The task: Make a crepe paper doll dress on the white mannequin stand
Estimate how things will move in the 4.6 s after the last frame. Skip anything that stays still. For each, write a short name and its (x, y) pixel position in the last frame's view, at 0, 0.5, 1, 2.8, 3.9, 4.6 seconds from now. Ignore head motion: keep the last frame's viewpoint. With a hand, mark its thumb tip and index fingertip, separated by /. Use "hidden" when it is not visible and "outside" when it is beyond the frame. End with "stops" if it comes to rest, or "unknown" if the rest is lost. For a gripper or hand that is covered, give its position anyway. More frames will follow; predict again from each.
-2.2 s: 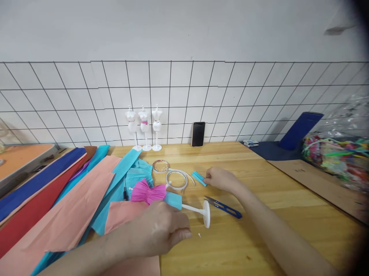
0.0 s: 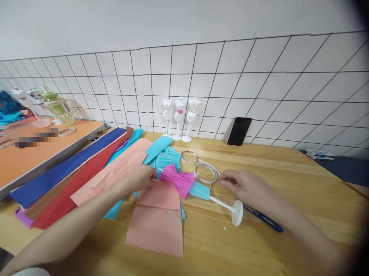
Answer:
small peach crepe paper sheet: (157, 215) (139, 228) (179, 215) (203, 169) (201, 177) (216, 169)
left hand: (149, 181)/(152, 183) (134, 196)/(137, 198) (178, 178)/(171, 181) unknown
right hand: (222, 180)/(220, 187) (211, 190)/(212, 199) (204, 200)/(192, 169) (236, 156)/(232, 145) (214, 175)/(214, 173) (232, 166)/(233, 161)

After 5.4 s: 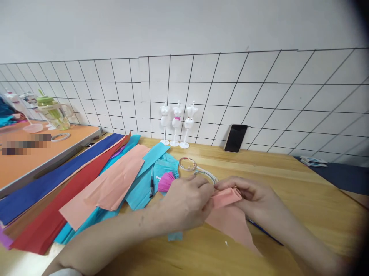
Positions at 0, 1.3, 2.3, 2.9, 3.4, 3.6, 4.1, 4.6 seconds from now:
small peach crepe paper sheet: (229, 215) (214, 186) (187, 160) (196, 168) (194, 165) (198, 171) (206, 197) (208, 189)
blue utility knife: (262, 230) (262, 230) hidden (234, 190) (240, 197) (242, 200) hidden hidden
left hand: (211, 201)/(213, 204) (211, 186)/(212, 190) (193, 165)/(192, 163) (199, 173)/(201, 171) (198, 172)/(198, 171) (199, 176)/(195, 176) (196, 196)/(195, 193) (196, 170)/(190, 171)

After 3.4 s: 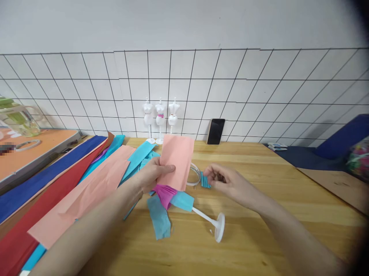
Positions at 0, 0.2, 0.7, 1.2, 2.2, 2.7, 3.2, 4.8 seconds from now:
small peach crepe paper sheet: (176, 162) (179, 168) (189, 192) (191, 183) (191, 195) (191, 197) (197, 198) (193, 202)
left hand: (180, 169)/(180, 168) (180, 173)/(178, 173) (180, 192)/(178, 190) (179, 167)/(174, 168) (169, 180)/(172, 177) (170, 181)/(174, 182) (183, 194)/(183, 197) (192, 192)/(192, 191)
right hand: (208, 182)/(205, 178) (203, 180)/(196, 166) (203, 180)/(212, 184) (206, 179)/(200, 170) (209, 191)/(203, 194) (209, 192)/(201, 194) (210, 193)/(200, 193) (210, 197)/(188, 179)

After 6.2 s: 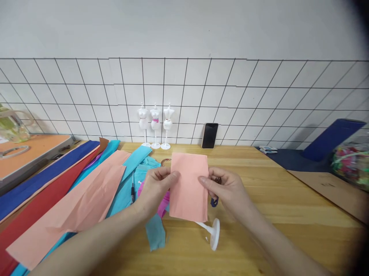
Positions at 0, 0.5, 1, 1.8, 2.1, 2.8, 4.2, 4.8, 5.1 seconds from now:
small peach crepe paper sheet: (189, 187) (191, 188) (193, 195) (185, 197) (186, 193) (188, 196) (186, 193) (184, 197) (186, 200)
blue utility knife: (215, 195) (213, 198) (212, 197) (210, 195) (210, 200) (207, 200) (216, 198) (214, 203) (215, 203)
left hand: (183, 173)/(182, 182) (180, 172)/(182, 180) (176, 173)/(184, 172) (174, 171)/(179, 167) (176, 171)/(178, 179) (174, 170)/(179, 169) (182, 176)/(170, 182) (181, 174)/(175, 184) (181, 176)/(172, 189)
right hand: (199, 176)/(206, 186) (202, 174)/(200, 174) (210, 180)/(207, 177) (202, 186)/(198, 183) (199, 175)/(197, 178) (203, 177)/(202, 175) (196, 179)/(203, 186) (193, 185)/(188, 181) (193, 184)/(193, 188)

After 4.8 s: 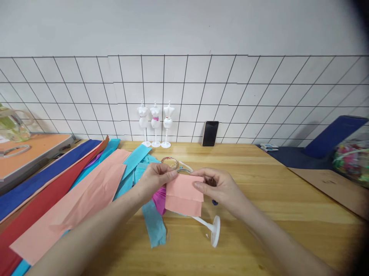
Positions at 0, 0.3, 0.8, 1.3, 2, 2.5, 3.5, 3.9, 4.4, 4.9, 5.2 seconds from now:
small peach crepe paper sheet: (184, 195) (186, 197) (187, 201) (187, 200) (180, 189) (182, 190) (177, 174) (180, 174) (176, 189) (184, 192) (186, 189)
blue utility knife: (214, 200) (215, 200) (214, 202) (213, 199) (212, 197) (209, 196) (203, 195) (208, 196) (206, 191) (205, 186) (204, 183)
left hand: (181, 171)/(175, 182) (181, 174)/(172, 186) (187, 180)/(177, 191) (188, 185)/(179, 189) (184, 179)/(187, 179) (187, 183)/(182, 187) (164, 155)/(165, 168) (174, 164)/(171, 166) (189, 205)/(183, 181) (184, 195)/(175, 203) (175, 175)/(170, 184)
right hand: (193, 183)/(188, 178) (193, 182)/(193, 186) (193, 182)/(198, 192) (192, 182)/(198, 191) (196, 179)/(193, 171) (192, 183)/(197, 190) (186, 178)/(193, 178) (189, 177)/(199, 180) (190, 185)/(187, 192) (191, 184)/(189, 192) (186, 168)/(184, 164)

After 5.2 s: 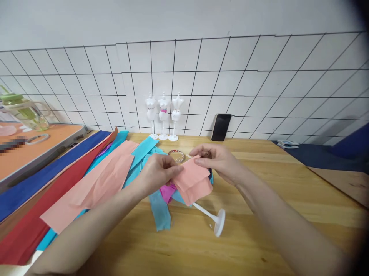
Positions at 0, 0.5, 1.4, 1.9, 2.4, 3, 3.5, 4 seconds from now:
small peach crepe paper sheet: (193, 181) (182, 190) (181, 192) (180, 191) (184, 176) (198, 168) (203, 173) (197, 167)
blue utility knife: (211, 176) (198, 177) (194, 179) (194, 179) (205, 177) (220, 173) (216, 195) (220, 177)
left hand: (182, 167)/(177, 175) (173, 187)/(165, 184) (169, 189)/(163, 188) (169, 188)/(163, 187) (182, 175)/(178, 175) (199, 151)/(196, 161) (193, 159)/(197, 154) (190, 150)/(188, 157)
right hand: (193, 160)/(192, 156) (177, 176)/(171, 167) (175, 176)/(170, 170) (175, 176)/(171, 170) (189, 159)/(189, 157) (205, 157)/(205, 153) (208, 157)/(207, 157) (209, 158)/(207, 157)

